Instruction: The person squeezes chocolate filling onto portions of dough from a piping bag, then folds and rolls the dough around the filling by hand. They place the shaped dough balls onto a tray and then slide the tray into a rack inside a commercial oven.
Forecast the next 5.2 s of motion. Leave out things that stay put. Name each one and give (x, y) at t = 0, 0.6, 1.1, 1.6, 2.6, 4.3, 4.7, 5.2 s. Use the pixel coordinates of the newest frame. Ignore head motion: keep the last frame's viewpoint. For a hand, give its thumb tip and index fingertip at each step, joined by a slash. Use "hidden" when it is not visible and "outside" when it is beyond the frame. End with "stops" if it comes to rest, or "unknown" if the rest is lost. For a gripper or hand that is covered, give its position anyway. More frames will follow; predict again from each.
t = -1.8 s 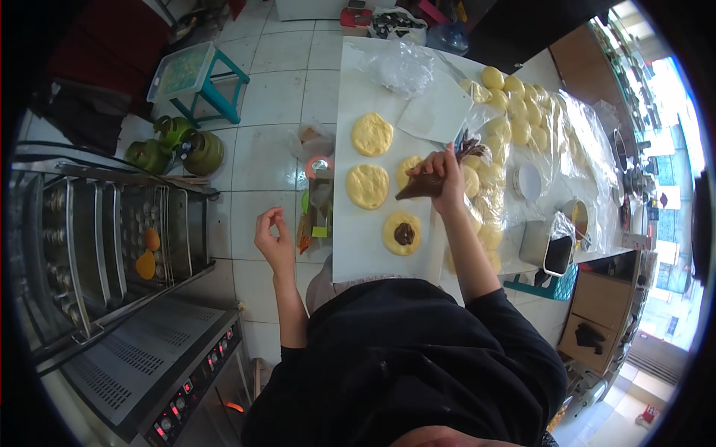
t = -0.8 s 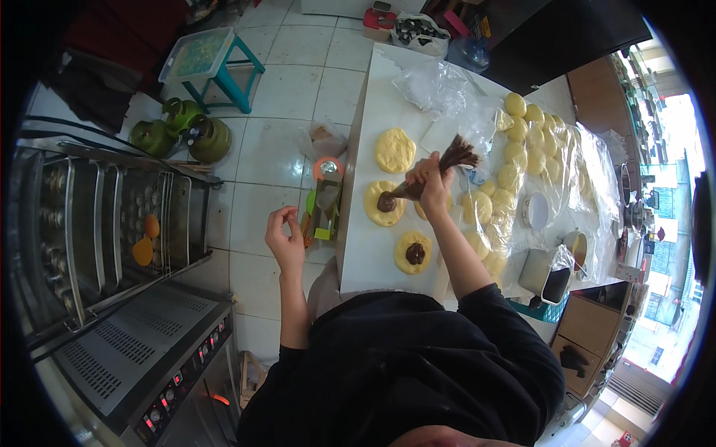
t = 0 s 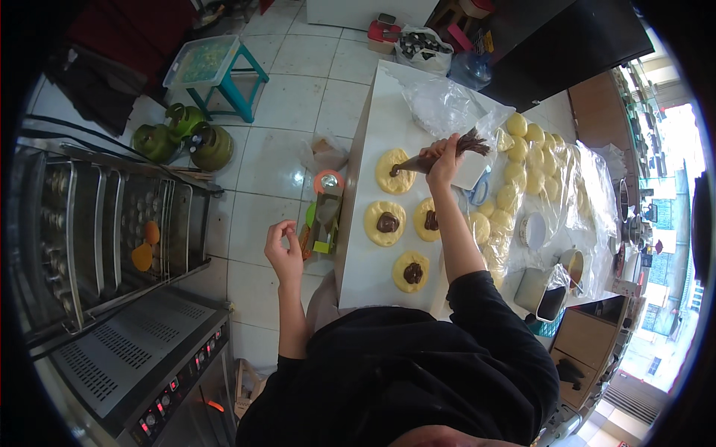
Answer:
piping bag of chocolate filling: (430, 161) (436, 168) (454, 182) (522, 276) (517, 297) stops
left hand: (289, 229)/(291, 223) (290, 226)/(293, 219) (296, 217)/(299, 211) (320, 222)/(323, 216) (392, 269)/(400, 248) (396, 264)/(392, 235) (404, 269)/(411, 252) (398, 260)/(409, 251)
right hand: (457, 131)/(444, 151) (462, 141)/(450, 159) (480, 165)/(469, 174) (518, 262)/(535, 254) (418, 273)/(418, 250) (421, 272)/(420, 264) (427, 276)/(426, 264) (428, 274)/(428, 262)

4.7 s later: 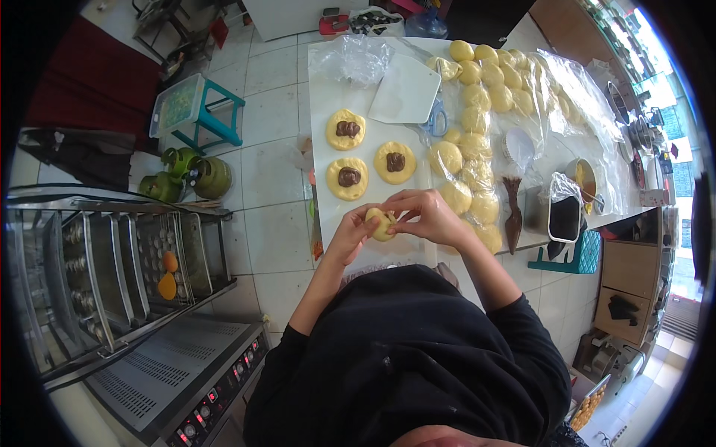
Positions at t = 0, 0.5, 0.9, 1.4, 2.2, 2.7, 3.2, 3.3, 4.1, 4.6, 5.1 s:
left hand: (375, 215)/(383, 201) (367, 209)/(381, 200) (378, 216)/(387, 197) (397, 227)/(379, 198) (373, 210)/(382, 190) (380, 225)/(372, 196) (391, 230)/(367, 198) (392, 230)/(369, 197) (371, 210)/(381, 190) (372, 219)/(380, 198) (390, 185)/(389, 146)
right hand: (395, 214)/(390, 202) (397, 212)/(393, 200) (395, 214)/(396, 203) (394, 211)/(392, 198) (395, 210)/(393, 201) (393, 214)/(393, 202) (395, 211)/(394, 204) (395, 211)/(393, 204) (394, 211)/(390, 201) (389, 216)/(394, 202) (403, 183)/(404, 136)

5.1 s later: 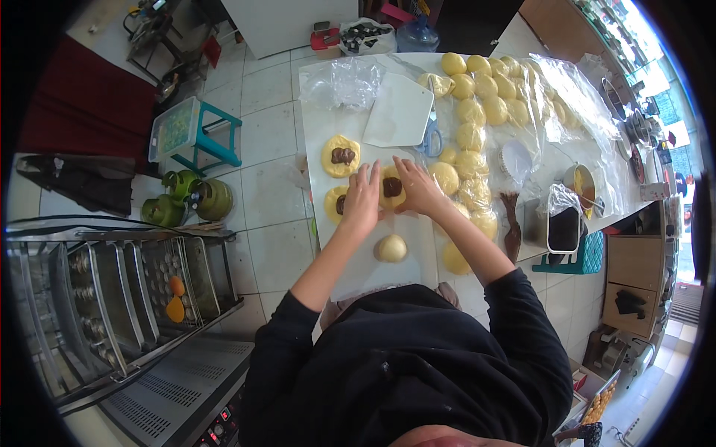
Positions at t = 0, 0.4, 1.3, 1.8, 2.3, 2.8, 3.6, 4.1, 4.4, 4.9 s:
yellow dough portion with chocolate filling: (392, 187) (393, 185) (390, 195) (392, 195) (391, 197) (392, 198) (386, 217) (393, 223) stops
left hand: (387, 207)/(383, 169) (380, 195)/(383, 169) (387, 202)/(381, 177) (387, 199)/(390, 190) (382, 192)/(385, 177) (386, 193)/(382, 172) (372, 201)/(394, 200) (388, 227)/(388, 199) (400, 231)/(385, 206) (403, 235)/(380, 212)
right hand: (399, 204)/(397, 157) (402, 190)/(399, 165) (397, 205)/(393, 178) (400, 201)/(393, 195) (400, 200)/(396, 192) (401, 193)/(398, 186) (406, 215)/(399, 207) (408, 217)/(405, 208) stops

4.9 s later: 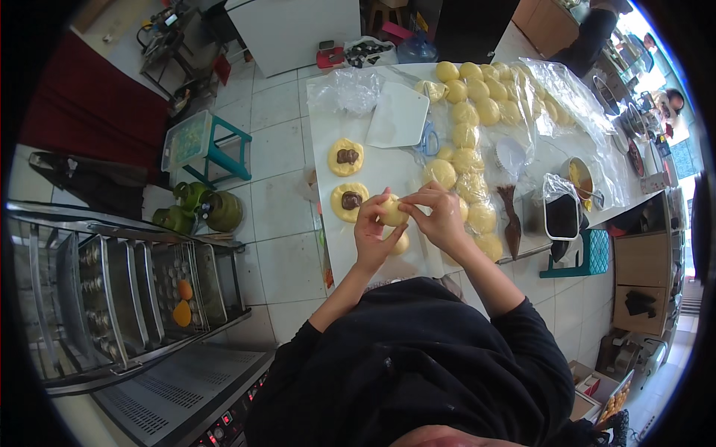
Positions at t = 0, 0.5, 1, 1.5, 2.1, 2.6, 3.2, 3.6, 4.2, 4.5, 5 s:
yellow dough portion with chocolate filling: (393, 211) (392, 214) (387, 211) (389, 213) (386, 214) (395, 188) (390, 185) stops
left hand: (405, 223)/(382, 201) (384, 217)/(385, 193) (375, 209)/(385, 189) (391, 222)/(384, 193) (374, 208)/(388, 194) (396, 200)/(400, 170) (346, 222)/(338, 181) (349, 217)/(342, 188) (351, 211)/(348, 196) stops
right hand: (406, 205)/(406, 195) (406, 211)/(402, 200) (403, 210)/(399, 197) (403, 209)/(400, 200) (398, 214)/(399, 205) (411, 194)/(409, 171) (369, 220)/(365, 180) (360, 214)/(358, 189) (363, 212)/(353, 195) (366, 209)/(361, 189) (370, 204)/(362, 193)

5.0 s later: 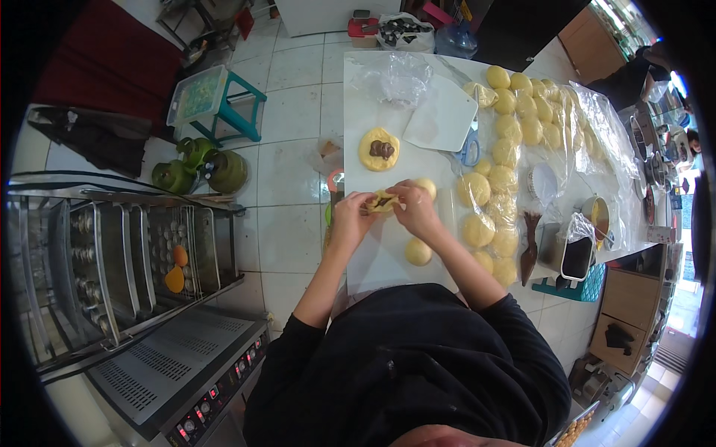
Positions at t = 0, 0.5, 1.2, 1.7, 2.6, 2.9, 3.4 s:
yellow dough portion with chocolate filling: (381, 203) (378, 202) (385, 206) (388, 205) (396, 222) (405, 229) (414, 229)
left hand: (377, 210)/(375, 193) (374, 203)/(374, 193) (381, 207)/(379, 186) (377, 203)/(372, 186) (382, 211)/(395, 197) (389, 223)/(400, 201) (405, 236)/(399, 197)
right hand: (397, 204)/(390, 191) (390, 205)/(383, 199) (392, 204)/(388, 198) (396, 204)/(395, 199) (413, 219)/(408, 210) (418, 218)/(420, 208) (423, 225)/(421, 216)

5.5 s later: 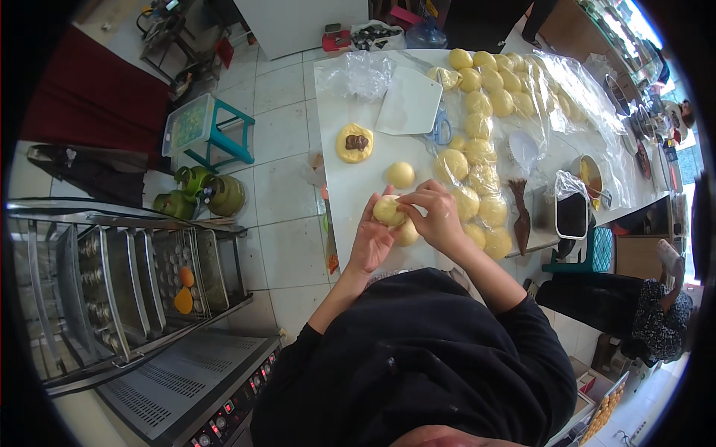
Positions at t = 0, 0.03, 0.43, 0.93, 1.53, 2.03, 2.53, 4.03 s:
right hand: (404, 209)/(402, 202) (403, 209)/(401, 201) (404, 196)/(405, 187) (404, 206)/(402, 196) (399, 209)/(394, 197) (407, 210)/(397, 198) (406, 203)/(405, 192) (406, 212)/(402, 202)

